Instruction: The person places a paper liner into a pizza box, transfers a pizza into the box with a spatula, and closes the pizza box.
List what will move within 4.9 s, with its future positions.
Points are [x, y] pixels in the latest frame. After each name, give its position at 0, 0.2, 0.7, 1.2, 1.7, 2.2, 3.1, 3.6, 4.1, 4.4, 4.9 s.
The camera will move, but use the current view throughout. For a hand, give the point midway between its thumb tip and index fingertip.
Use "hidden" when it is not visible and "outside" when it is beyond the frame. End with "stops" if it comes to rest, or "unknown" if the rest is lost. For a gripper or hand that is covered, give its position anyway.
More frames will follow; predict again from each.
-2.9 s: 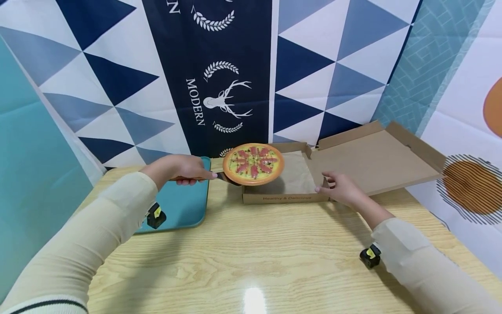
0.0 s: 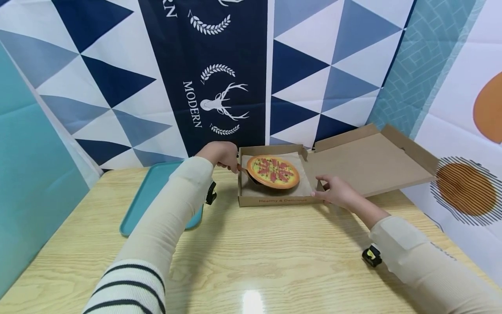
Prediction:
metal spatula with wooden handle: [245, 171] [244, 171] [244, 168] [247, 169] [247, 167] [247, 173] [236, 171] [231, 168] [225, 166] [220, 164] [221, 163]
left hand: [241, 172] [242, 173] [242, 169] [245, 170] [244, 166] [238, 164] [225, 158] [219, 154] [215, 141] [210, 136] [205, 148]

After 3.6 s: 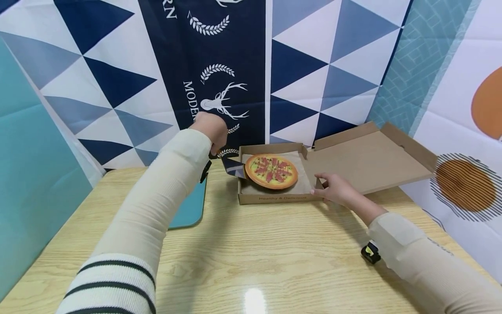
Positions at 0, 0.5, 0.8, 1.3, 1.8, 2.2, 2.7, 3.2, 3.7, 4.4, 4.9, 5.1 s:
metal spatula with wooden handle: [231, 166] [225, 164] [220, 162] [221, 161] [218, 164] [217, 163] [203, 169] [179, 181] [164, 192] [155, 199] stops
left hand: [219, 152] [215, 139] [210, 135] [205, 147] [196, 160] [194, 169] [175, 181] [155, 197] [145, 209] [134, 214] [133, 218] [132, 218]

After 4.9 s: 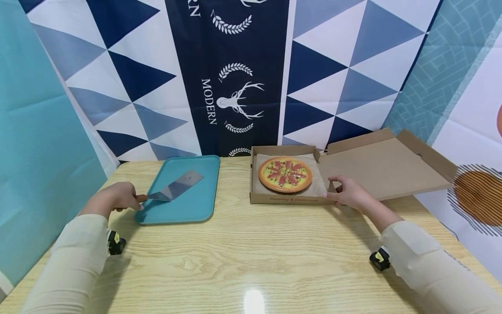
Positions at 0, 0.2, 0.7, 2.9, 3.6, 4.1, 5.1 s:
round toy pizza: [285, 174] [285, 174] [285, 174] [285, 174] [285, 174] [285, 180] [286, 187]
left hand: [146, 210] [146, 210] [158, 197] [259, 171] [260, 177] [261, 184] [270, 203]
right hand: [334, 186] [334, 186] [336, 186] [396, 181] [393, 178] [390, 176] [377, 168]

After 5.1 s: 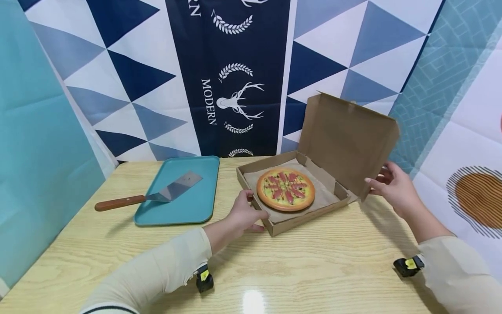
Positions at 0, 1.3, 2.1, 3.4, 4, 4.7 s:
round toy pizza: [285, 188] [291, 196] [291, 196] [289, 199] [287, 199] [284, 199]
cardboard pizza box: [312, 176] [306, 175] [306, 174] [300, 174] [296, 173] [290, 172]
left hand: [270, 204] [287, 225] [260, 171] [257, 183] [253, 186] [250, 190]
right hand: [378, 170] [362, 159] [366, 157] [361, 146] [350, 144] [342, 142]

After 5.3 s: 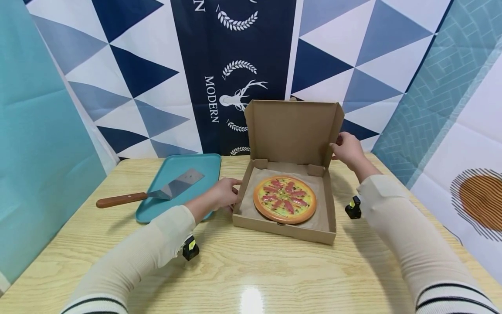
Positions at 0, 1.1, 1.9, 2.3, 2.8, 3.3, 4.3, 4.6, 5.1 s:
paper liner sheet: [318, 192] [314, 198] [319, 215] stops
left hand: [250, 191] [247, 196] [242, 151] [245, 129] [247, 132] [244, 128] [251, 121] [251, 122] [248, 113]
right hand: [339, 141] [328, 143] [330, 144] [333, 139] [338, 133] [340, 127] [334, 125] [336, 123] [339, 116]

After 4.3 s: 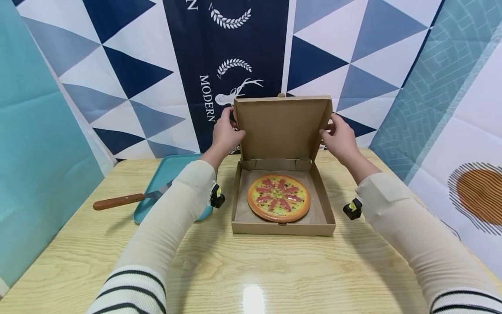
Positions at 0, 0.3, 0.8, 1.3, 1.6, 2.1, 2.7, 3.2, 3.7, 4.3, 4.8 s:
cardboard pizza box: [280, 169] [280, 170] [279, 170] [280, 170] [279, 168] [277, 167] [277, 167] [277, 169] [277, 171] [278, 175] [279, 185]
paper liner sheet: [316, 214] [316, 214] [316, 214] [316, 214] [314, 212] [311, 206] stops
left hand: [247, 120] [247, 120] [244, 112] [246, 121] [244, 122] [244, 124] [244, 129] [243, 134] [244, 143] [247, 161] [250, 179]
right hand: [330, 121] [332, 120] [335, 112] [329, 115] [328, 120] [326, 122] [326, 126] [326, 130] [326, 141] [326, 160] [324, 179]

